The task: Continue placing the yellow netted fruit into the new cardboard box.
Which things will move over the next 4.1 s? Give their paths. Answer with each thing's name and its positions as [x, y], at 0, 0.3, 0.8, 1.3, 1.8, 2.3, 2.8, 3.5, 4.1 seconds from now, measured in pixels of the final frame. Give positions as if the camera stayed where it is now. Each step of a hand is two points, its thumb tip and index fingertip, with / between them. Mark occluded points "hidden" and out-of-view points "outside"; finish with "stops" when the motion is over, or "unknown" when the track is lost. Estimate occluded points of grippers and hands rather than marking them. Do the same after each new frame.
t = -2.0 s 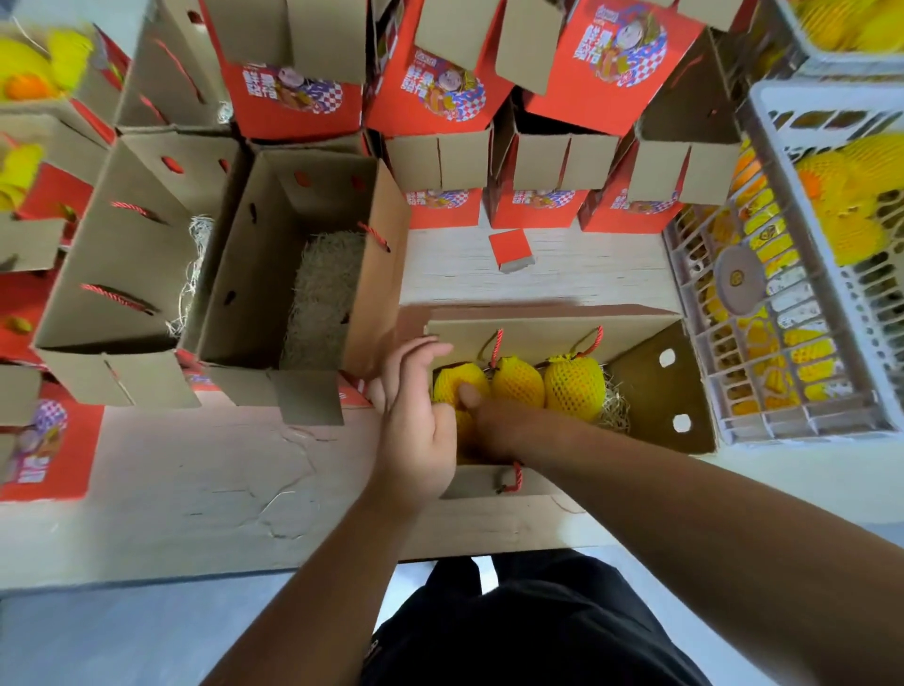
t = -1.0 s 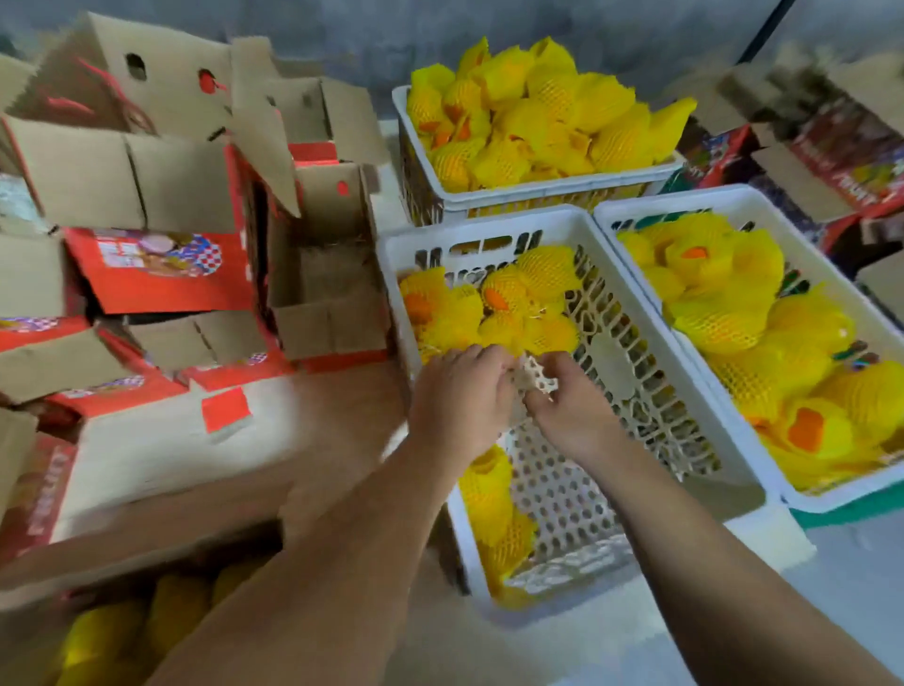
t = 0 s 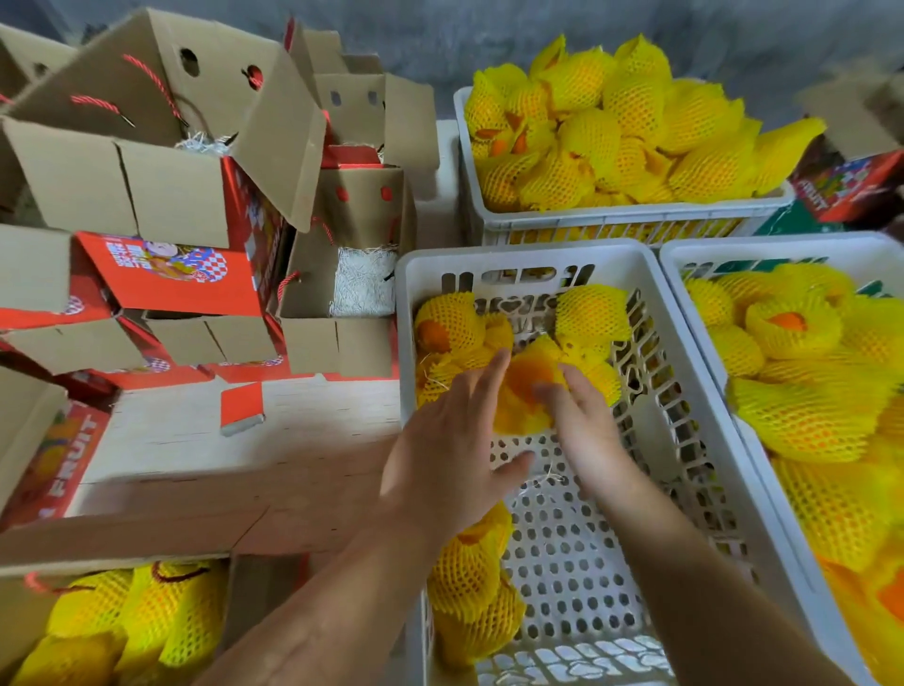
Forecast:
orange fruit in yellow foam net: [528, 388] [520, 431] [515, 430] [458, 432] outside [62, 676] [150, 615] [131, 630] hidden
orange fruit in yellow foam net: [592, 317] [592, 317] [579, 330] [558, 373] [39, 608] [111, 685] [201, 623] [196, 623] hidden
left hand: [537, 447]/[505, 348] [550, 463]/[521, 389] [543, 455]/[513, 393] [485, 435]/[456, 384] outside outside/[101, 625] [151, 650]/[153, 610] [105, 676]/[110, 669] [274, 556]/[309, 534]
right hand: [536, 383]/[524, 364] [546, 391]/[495, 402] [589, 346]/[584, 306] [501, 360]/[560, 359] outside/[48, 558] [67, 682]/[102, 639] [138, 685]/[202, 668] [187, 679]/[216, 650] [266, 524]/[261, 513]

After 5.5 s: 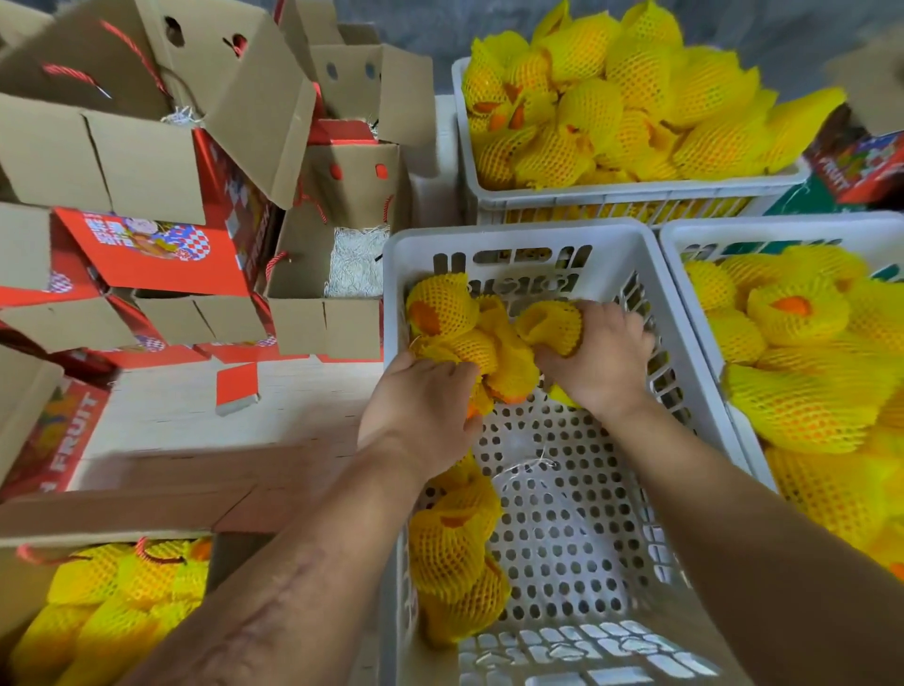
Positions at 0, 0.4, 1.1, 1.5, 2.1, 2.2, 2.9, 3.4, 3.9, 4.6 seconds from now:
orange fruit in yellow foam net: [463, 371] [478, 387] [478, 388] [347, 418] outside outside outside [17, 609] hidden hidden
orange fruit in yellow foam net: [572, 382] [594, 368] [558, 392] [451, 430] outside outside outside outside outside [99, 598]
orange fruit with loose yellow net: [511, 368] [527, 410] [517, 427] stops
yellow foam net sleeve: [511, 365] [537, 427] [584, 472] stops
left hand: [490, 404]/[475, 368] [515, 419]/[486, 343] [512, 420]/[482, 318] [392, 436]/[358, 366] outside outside [43, 607]/outside [20, 660]/[77, 616] outside/[30, 567] [19, 638]/[75, 573]
right hand: [534, 350]/[568, 318] [523, 353]/[525, 371] [540, 414]/[578, 368] [442, 400]/[417, 415] outside outside outside/[12, 635] outside/[52, 607] outside/[5, 649] [41, 628]/[132, 592]

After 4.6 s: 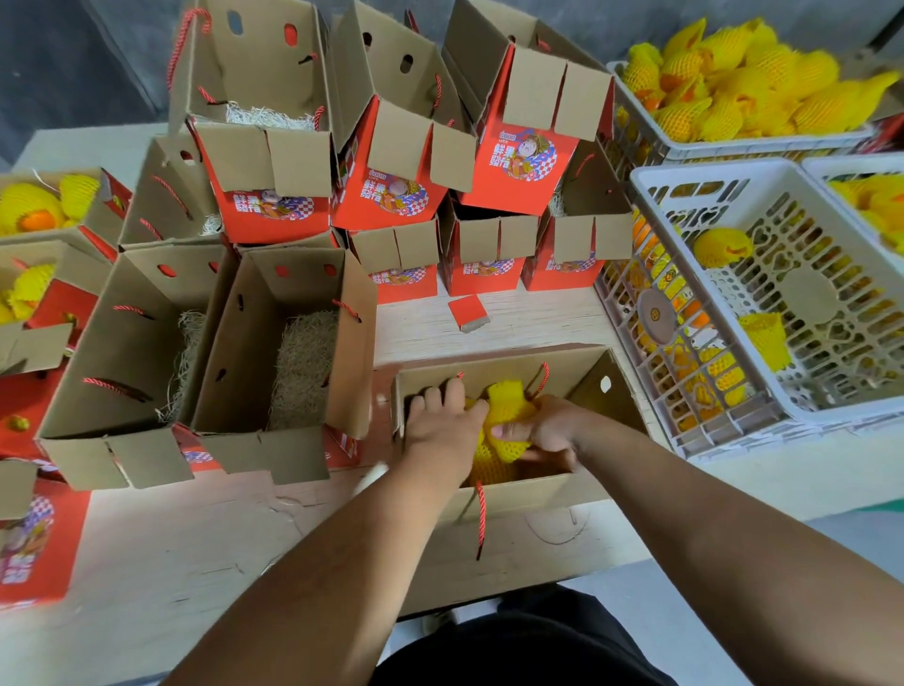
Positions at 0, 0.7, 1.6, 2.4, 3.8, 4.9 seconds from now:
orange fruit with loose yellow net: [714, 311] [714, 311] [714, 311] [704, 312] [781, 278] [720, 269]
yellow foam net sleeve: [764, 341] [764, 341] [764, 341] [764, 341] [728, 300] [661, 290]
left hand: [459, 448]/[476, 407] [503, 458]/[468, 409] [621, 394]/[628, 396] [767, 292]/[757, 297] [768, 279]/[759, 290] [744, 258]/[713, 250]
right hand: [486, 433]/[507, 425] [483, 443]/[513, 446] [630, 382]/[599, 355] [704, 326]/[698, 301] [773, 281]/[742, 265] [741, 270]/[696, 252]

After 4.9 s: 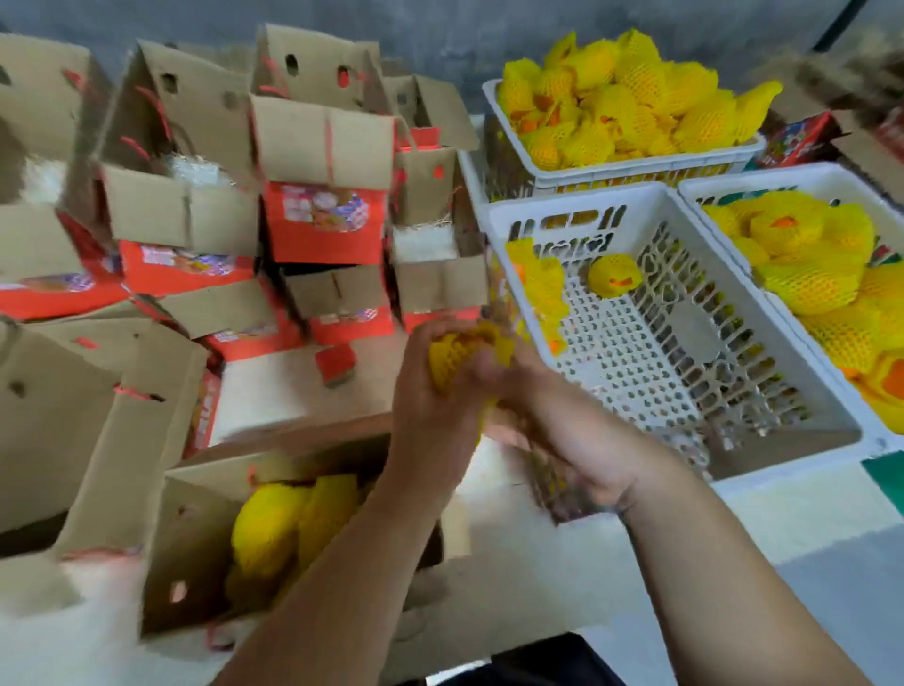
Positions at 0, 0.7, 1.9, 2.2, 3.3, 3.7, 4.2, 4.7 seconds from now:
orange fruit with loose yellow net: [469, 359] [385, 471] hidden hidden [433, 456] stops
yellow foam net sleeve: [469, 359] [423, 453] hidden hidden hidden hidden hidden hidden
orange fruit in yellow foam net: [614, 276] [614, 276] [614, 276] [615, 273] [600, 310] [590, 316] [600, 310] [595, 316]
left hand: [489, 347]/[474, 330] [314, 559]/[308, 577] [586, 309]/[592, 311] [583, 324]/[574, 327] [636, 318]/[579, 290] [625, 320]/[579, 292] [630, 306]/[597, 279] [624, 323]/[596, 289]
right hand: [472, 368]/[451, 335] [357, 482]/[414, 460] [608, 302]/[622, 274] [617, 295]/[616, 258] [599, 272]/[598, 273] [597, 279]/[603, 292] [628, 256]/[609, 275] [606, 266]/[600, 277]

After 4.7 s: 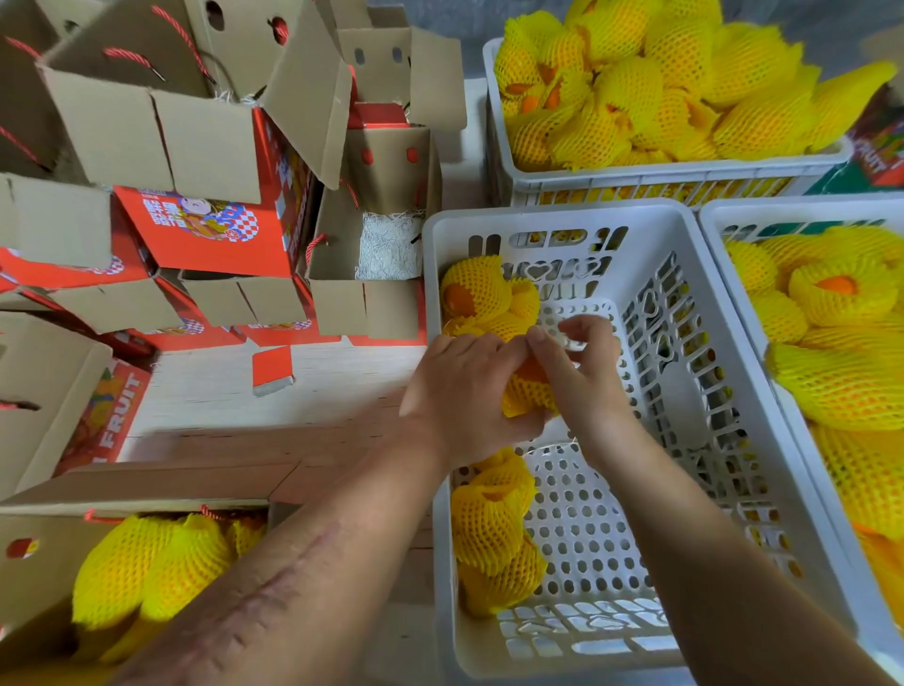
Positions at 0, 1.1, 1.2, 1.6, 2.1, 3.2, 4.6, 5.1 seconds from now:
orange fruit in yellow foam net: [530, 382] [544, 382] [548, 377] [553, 371] [551, 377] [525, 396] [475, 397] [469, 399]
left hand: [552, 408]/[532, 350] [514, 350]/[518, 339] [526, 358]/[529, 344] [517, 381]/[517, 360] [522, 395]/[516, 364] [484, 383]/[496, 365] [499, 393]/[467, 361] [502, 395]/[456, 360]
right hand: [537, 330]/[544, 333] [540, 393]/[560, 340] [540, 390]/[558, 336] [539, 389]/[567, 346] [545, 394]/[568, 351] [517, 437]/[540, 369] [481, 570]/[453, 474] unknown

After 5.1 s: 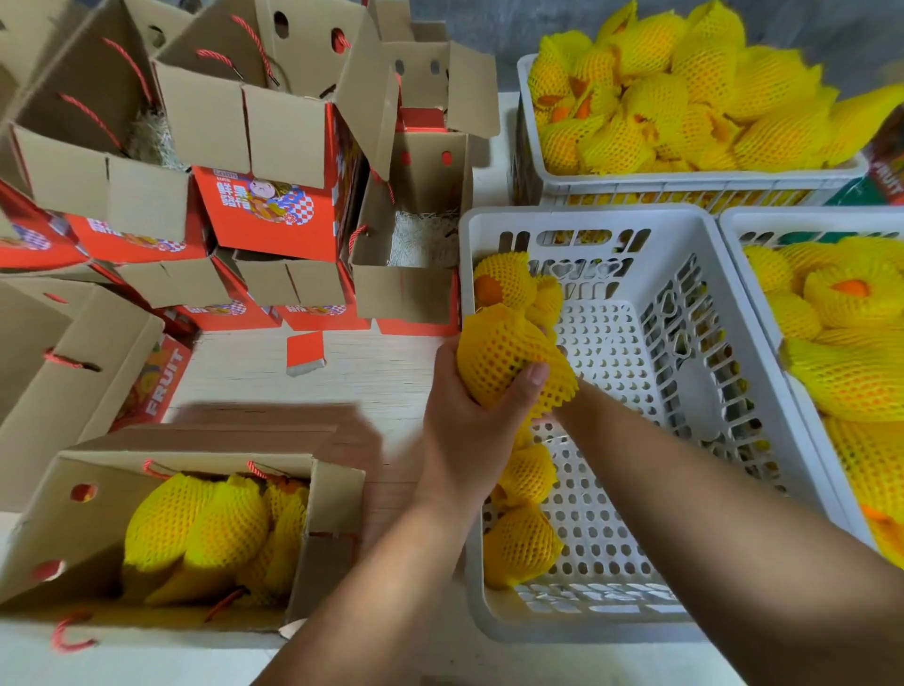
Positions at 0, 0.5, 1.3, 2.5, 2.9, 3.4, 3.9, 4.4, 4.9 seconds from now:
orange fruit with loose yellow net: [288, 535] [288, 535] [288, 535] [288, 535] [288, 535] [288, 535] [289, 553] [322, 526] [316, 526]
yellow foam net sleeve: hidden hidden [272, 539] [272, 539] [272, 539] [272, 539] [265, 564] [304, 530] [298, 530]
orange fruit in yellow foam net: [511, 361] [398, 412] outside [63, 551] outside outside stops
orange fruit in yellow foam net: hidden [525, 312] [430, 378] [179, 492] [183, 494] [129, 523] [176, 558] [154, 568] [234, 557]
left hand: [540, 360]/[496, 333] [464, 396]/[449, 369] [155, 584]/[172, 497] [141, 572]/[188, 492] [169, 531]/[197, 475] [116, 521]/[135, 486] [160, 610]/[203, 544] [181, 507]/[193, 519] [248, 550]/[244, 490]

